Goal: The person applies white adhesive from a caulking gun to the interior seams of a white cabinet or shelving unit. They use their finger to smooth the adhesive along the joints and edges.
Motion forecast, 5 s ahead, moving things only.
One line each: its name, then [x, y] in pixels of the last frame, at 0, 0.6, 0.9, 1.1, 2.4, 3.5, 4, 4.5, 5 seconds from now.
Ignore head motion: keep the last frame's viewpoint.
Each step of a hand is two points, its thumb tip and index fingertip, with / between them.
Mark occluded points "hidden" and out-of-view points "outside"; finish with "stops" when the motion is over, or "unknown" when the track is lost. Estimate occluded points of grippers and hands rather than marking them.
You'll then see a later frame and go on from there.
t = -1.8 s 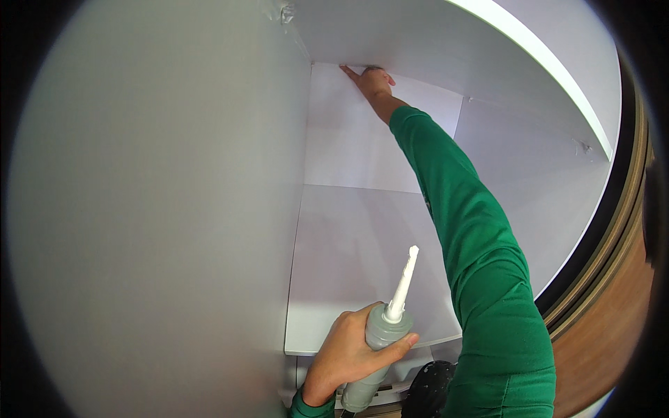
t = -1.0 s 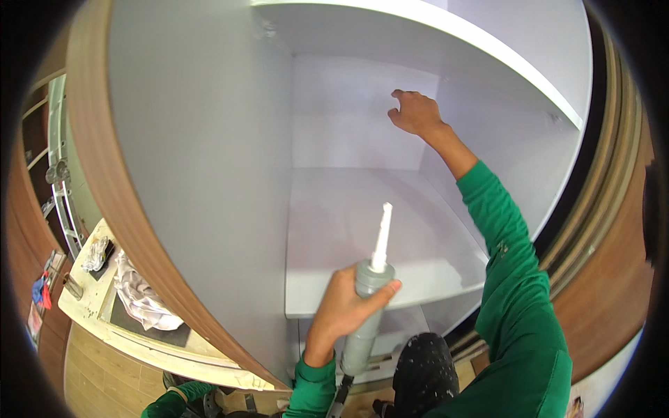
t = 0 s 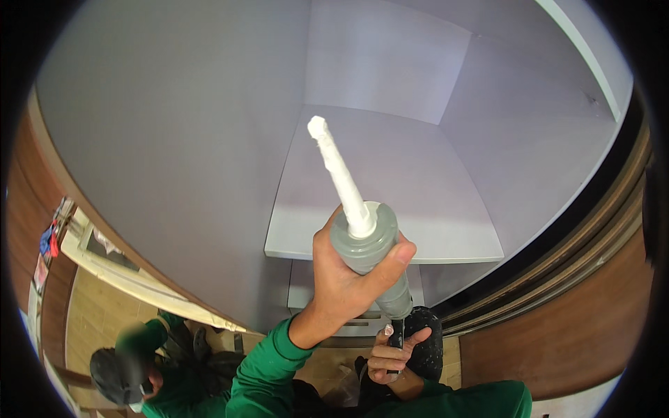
grey caulking gun with white nozzle: [374, 256] [365, 246] [370, 255] [369, 257] [392, 291] [362, 264] [362, 255] [371, 257] [369, 258]
left hand: [408, 249]/[385, 227] [394, 231]/[373, 220] [405, 247]/[376, 228] [407, 252]/[377, 232] [430, 292]/[412, 271] [400, 249]/[385, 243] [395, 246]/[382, 238] [405, 257]/[386, 242] [406, 260]/[387, 243]
right hand: [429, 328]/[386, 329] [416, 321]/[390, 330] [414, 322]/[371, 339] [409, 320]/[351, 343] [498, 181]/[424, 205] [423, 90]/[411, 74] [374, 34]/[350, 5] [345, 14]/outside [345, 13]/outside

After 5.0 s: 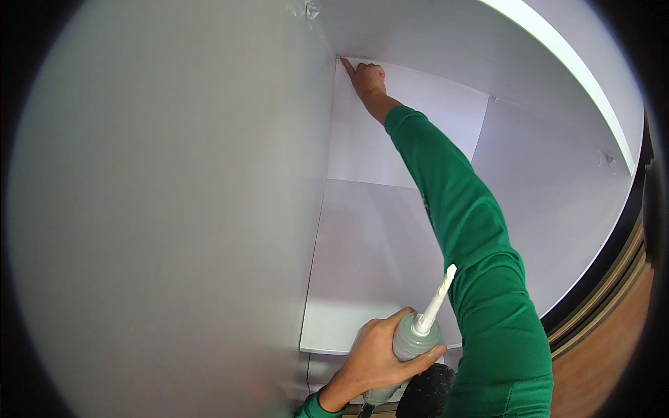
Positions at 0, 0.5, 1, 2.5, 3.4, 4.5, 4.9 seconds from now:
right hand: [369, 81]/[345, 58] [373, 81]/[342, 61] [370, 76]/[346, 59] [452, 91]/[423, 66] [378, 91]/[342, 63] [407, 84]/[373, 60] [437, 87]/[407, 64]

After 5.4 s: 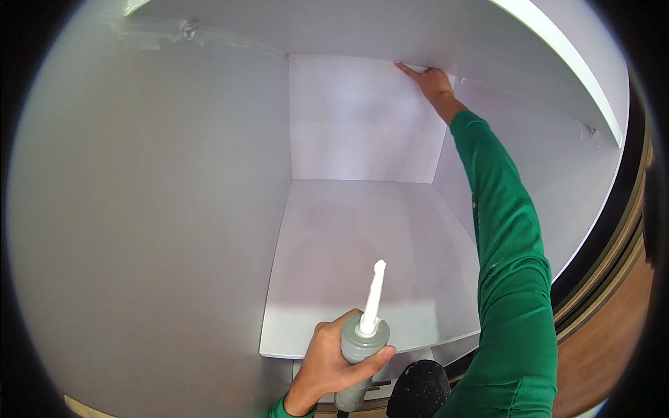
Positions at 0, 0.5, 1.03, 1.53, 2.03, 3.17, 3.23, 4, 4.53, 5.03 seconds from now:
grey caulking gun with white nozzle: [361, 353] [359, 351] [379, 360] [400, 339] [392, 339] [392, 376] [396, 375] [401, 368] [378, 357] [352, 359]
left hand: [394, 350]/[375, 340] [398, 339]/[383, 330] [415, 353]/[393, 334] [427, 361]/[397, 332] [426, 354]/[388, 326] [420, 374]/[408, 353] [421, 373]/[414, 357] [433, 361]/[419, 348] [407, 344]/[394, 336] [378, 357]/[363, 346]
right hand: [431, 78]/[398, 57] [426, 124]/[430, 112] outside [442, 391]/[387, 395] [438, 392]/[386, 403] [526, 324]/[475, 287] [531, 320]/[474, 279] [492, 319]/[448, 293] [428, 189]/[410, 161] [418, 107]/[429, 90]

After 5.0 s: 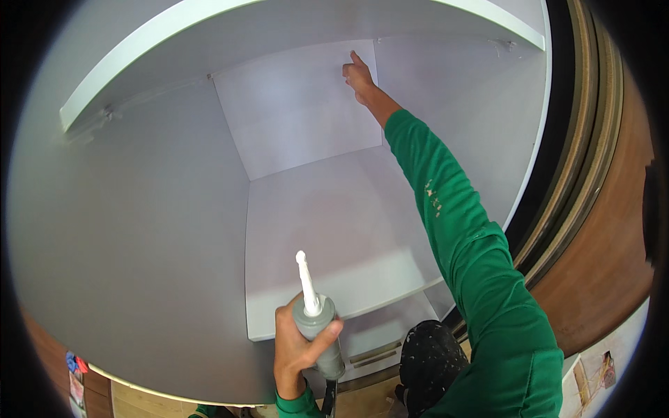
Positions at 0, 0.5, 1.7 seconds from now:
right hand: [342, 73]/[351, 53] [332, 56]/[349, 38] [287, 77]/[308, 57]

